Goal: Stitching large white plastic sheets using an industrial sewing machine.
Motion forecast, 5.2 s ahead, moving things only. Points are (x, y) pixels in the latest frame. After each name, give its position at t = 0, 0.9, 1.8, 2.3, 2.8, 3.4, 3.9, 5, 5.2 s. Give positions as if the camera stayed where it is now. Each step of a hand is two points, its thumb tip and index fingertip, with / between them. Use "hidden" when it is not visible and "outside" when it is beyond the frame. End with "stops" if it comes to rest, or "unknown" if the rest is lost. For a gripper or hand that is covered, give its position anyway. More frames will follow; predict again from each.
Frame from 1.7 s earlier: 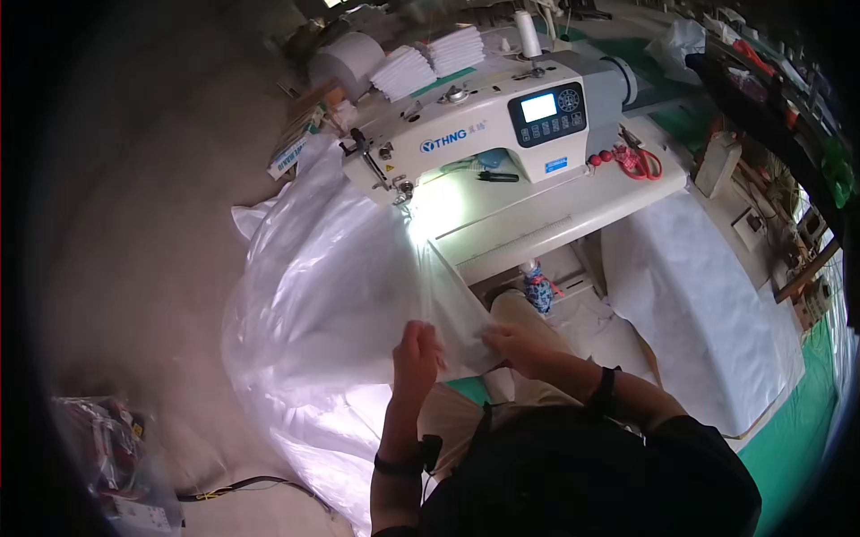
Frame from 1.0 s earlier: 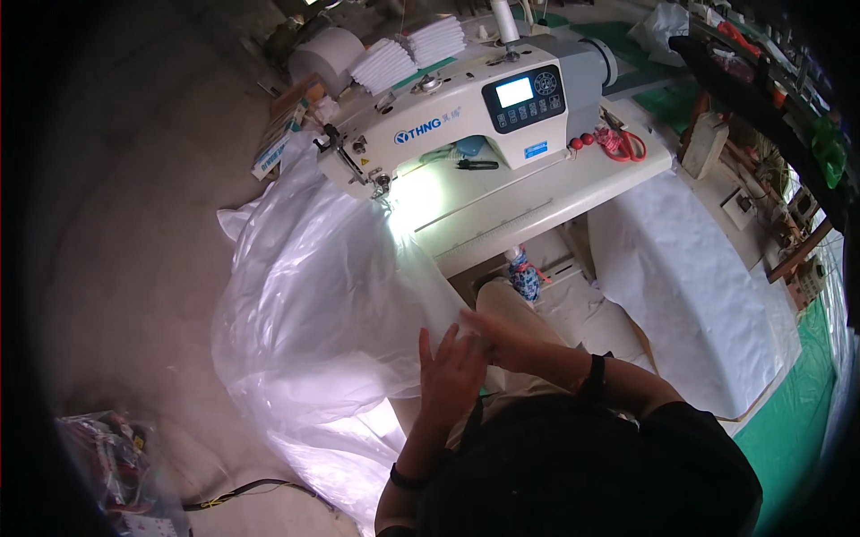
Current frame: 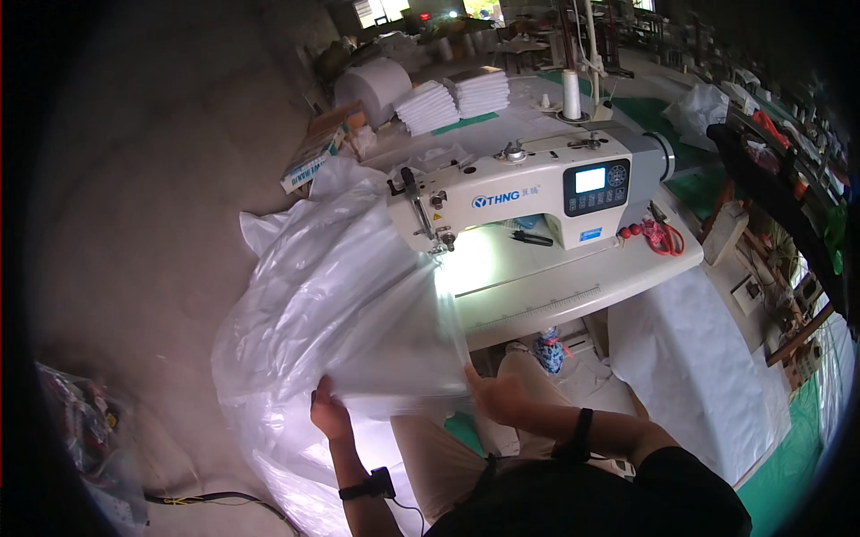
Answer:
translucent plastic sheet: (336, 329) (315, 299) (325, 289) (322, 291) (310, 298) (296, 299) (320, 340) (345, 381) (348, 389)
left hand: (330, 398)/(327, 377) (323, 328)/(321, 312) (436, 289)/(434, 288) (448, 308)/(453, 299) (386, 322)/(384, 310) (373, 289)/(362, 289) (448, 347)/(442, 349) (211, 431)/(199, 436) (298, 352)/(286, 336)
right hand: (482, 398)/(473, 368) (458, 307)/(460, 301) (458, 283)/(459, 300) (453, 290)/(459, 299) (453, 307)/(452, 304) (448, 310)/(448, 310) (408, 412)/(406, 397) (467, 424)/(466, 426) (437, 442)/(439, 449)

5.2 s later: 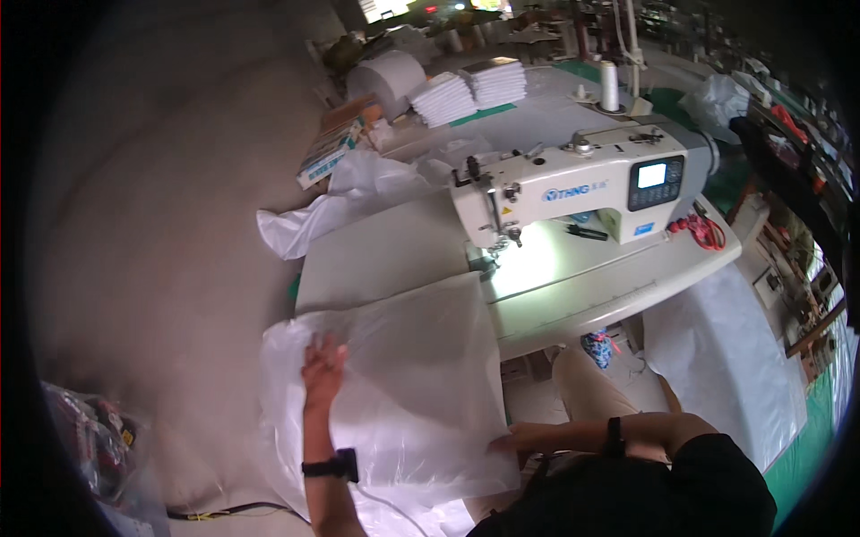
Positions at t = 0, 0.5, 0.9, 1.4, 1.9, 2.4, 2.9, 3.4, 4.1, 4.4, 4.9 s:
translucent plastic sheet: (396, 396) (463, 342) hidden hidden hidden hidden (507, 358) stops
white woven plastic sheet: (726, 362) (726, 362) (733, 363) (746, 367) (701, 356) (665, 383) (498, 270) (323, 380) (372, 414) (384, 431) (396, 410)
white woven plastic sheet: hidden hidden hidden hidden hidden hidden (714, 327) (723, 331) (737, 348) stops
left hand: (337, 358)/(322, 341) (419, 325)/(410, 306) (468, 315)/(458, 295) (459, 314)/(453, 298) (610, 341)/(611, 320) (656, 377)/(655, 368) (341, 281)/(333, 260) (253, 437)/(276, 418) (302, 504)/(322, 486) (300, 500)/(276, 498) (445, 326)/(425, 306)
right hand: (496, 447)/(495, 453) (744, 412)/(745, 413) (767, 450)/(763, 452) (763, 408)/(762, 410) (663, 354)/(664, 336) (729, 376)/(736, 363) (776, 349)/(779, 351) (747, 359)/(761, 337) (478, 389)/(485, 398) (477, 473)/(484, 473) (532, 493)/(523, 484)

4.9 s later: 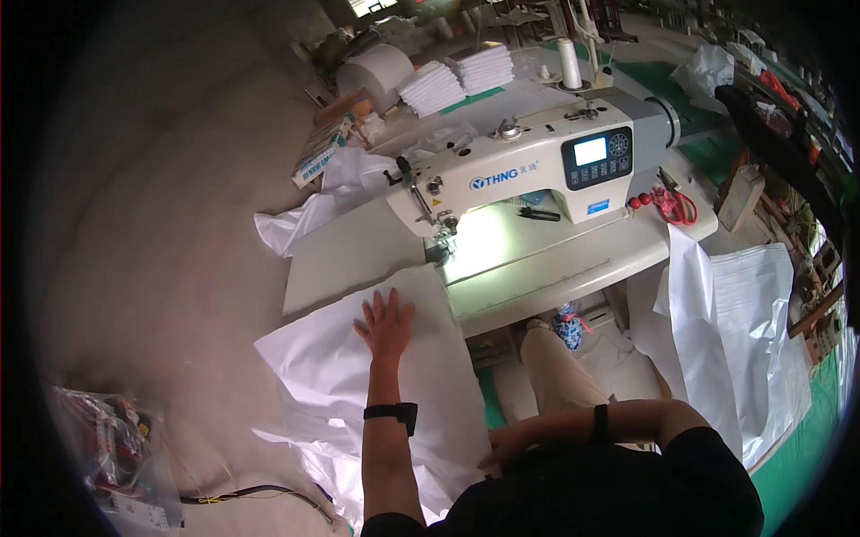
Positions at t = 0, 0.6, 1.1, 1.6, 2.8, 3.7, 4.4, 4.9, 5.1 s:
translucent plastic sheet: (322, 470) hidden hidden hidden (308, 427) (315, 439) hidden hidden hidden
white woven plastic sheet: (370, 389) (393, 388) (407, 380) (416, 387) (423, 390) (395, 382) (378, 364) (389, 365) (387, 366)
left hand: (407, 311)/(389, 294) (422, 282)/(409, 268) (431, 265)/(434, 269) (434, 263)/(437, 269) (451, 256)/(450, 263) (459, 276)/(459, 270) (454, 269)/(451, 264) (462, 275)/(457, 269) (459, 274)/(455, 266)
right hand: (492, 472)/(487, 462) (484, 423)/(496, 431) (440, 272)/(443, 276) (446, 276)/(445, 269) (455, 270)/(458, 281) (463, 295)/(465, 291) (457, 295)/(459, 294) (475, 242)/(471, 237) (463, 232)/(463, 226)

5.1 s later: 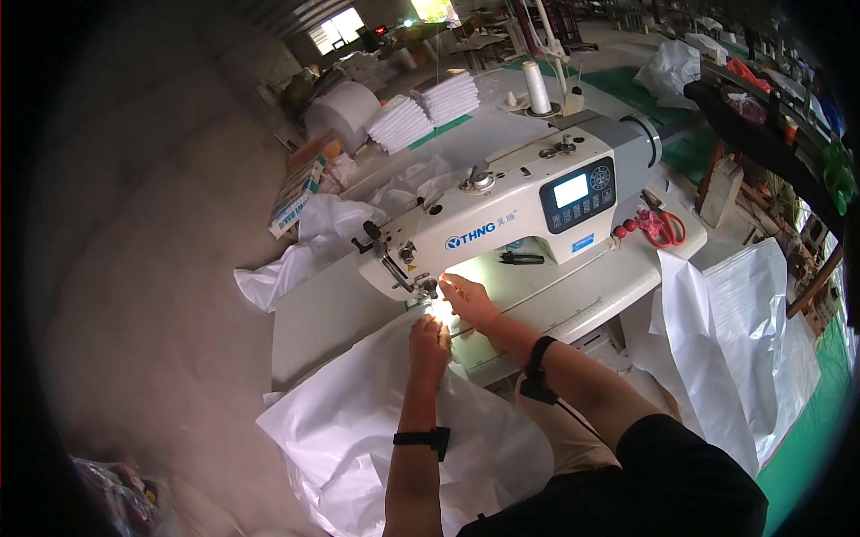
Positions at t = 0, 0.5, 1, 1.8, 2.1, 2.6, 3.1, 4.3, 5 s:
translucent plastic sheet: hidden hidden (326, 514) hidden hidden hidden outside outside outside
white woven plastic sheet: (383, 430) (388, 424) (381, 432) (395, 362) (380, 340) (365, 394) (370, 439) (375, 451) (374, 458)
left hand: (445, 329)/(440, 321) (443, 328)/(439, 321) (443, 332)/(440, 323) (356, 373)/(348, 356) (353, 342)/(347, 322) (345, 395)/(338, 376) (460, 456)/(423, 444) (399, 502)/(399, 494) (445, 508)/(446, 507)
right hand: (444, 287)/(443, 279) (442, 277)/(443, 279) (456, 294)/(454, 285) (471, 435)/(460, 433) (445, 440)/(435, 435) (442, 531)/(428, 523) (467, 482)/(462, 478) (483, 473)/(490, 479) (452, 511)/(456, 513)

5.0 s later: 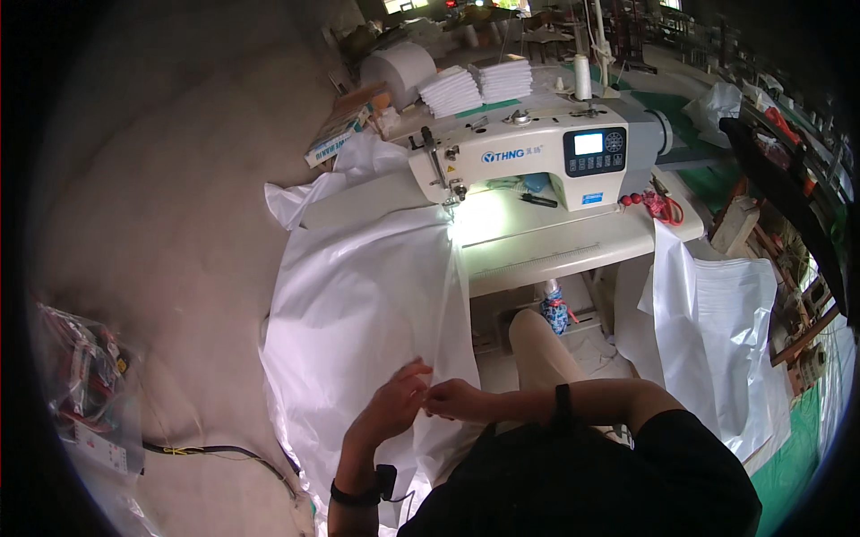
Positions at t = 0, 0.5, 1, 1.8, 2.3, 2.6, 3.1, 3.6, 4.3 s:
translucent plastic sheet: (334, 499) (335, 503) (326, 498) (312, 447) (302, 428) (301, 419) (312, 407) (313, 390) (289, 388)
white woven plastic sheet: (370, 329) (370, 338) (365, 339) (371, 321) (377, 312) (369, 300) (366, 285) (369, 265) (363, 247)
left hand: (422, 395)/(423, 394) (446, 366)/(446, 370) (452, 363)/(451, 364) (467, 373)/(461, 386) (494, 372)/(485, 381) (484, 370)/(478, 376) (467, 333)/(463, 335) (401, 302)/(392, 298) (383, 272)/(368, 260)
right hand: (425, 406)/(427, 414) (471, 395)/(480, 389) (452, 414)/(459, 416) (466, 371)/(465, 367) (464, 260)/(467, 250) (471, 286)/(475, 263) (466, 297)/(474, 269) (466, 280)/(470, 255) (449, 344)/(448, 344)

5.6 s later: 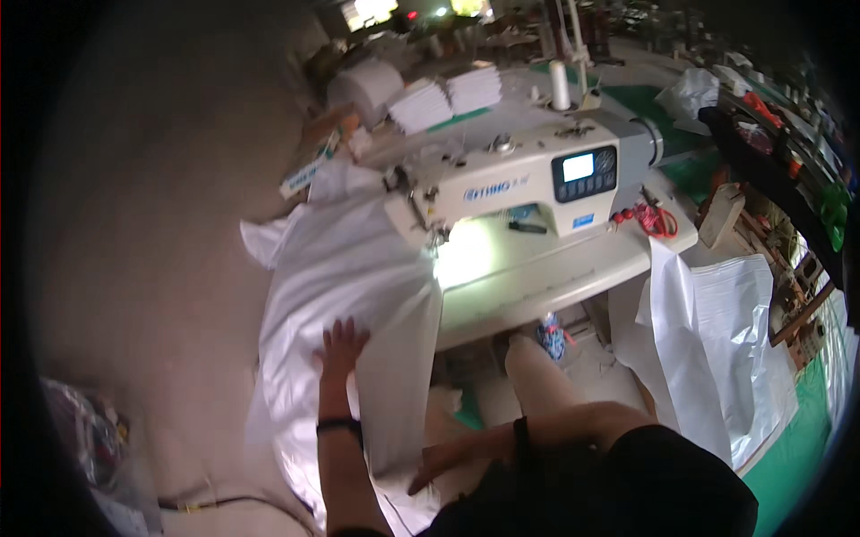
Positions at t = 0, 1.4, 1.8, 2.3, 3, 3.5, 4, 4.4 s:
translucent plastic sheet: (298, 477) (346, 517) (349, 519) (358, 532) outside (352, 529) (353, 524) (343, 505)
white woven plastic sheet: (352, 315) (371, 355) (381, 360) (372, 372) (370, 378) (370, 376) (367, 368) (355, 351)
left hand: (360, 347)/(362, 333) (417, 414)/(414, 409) (444, 416)/(437, 414) (452, 426)/(445, 424) (460, 434)/(455, 431) (479, 438)/(472, 434) (456, 452)/(448, 449) (438, 466)/(432, 458)
right hand: (420, 470)/(418, 472) (483, 421)/(482, 396) (449, 499)/(461, 505) (479, 439)/(494, 418) (468, 480)/(469, 479) (486, 465)/(495, 461) (460, 519)/(451, 518) (478, 463)/(466, 456)

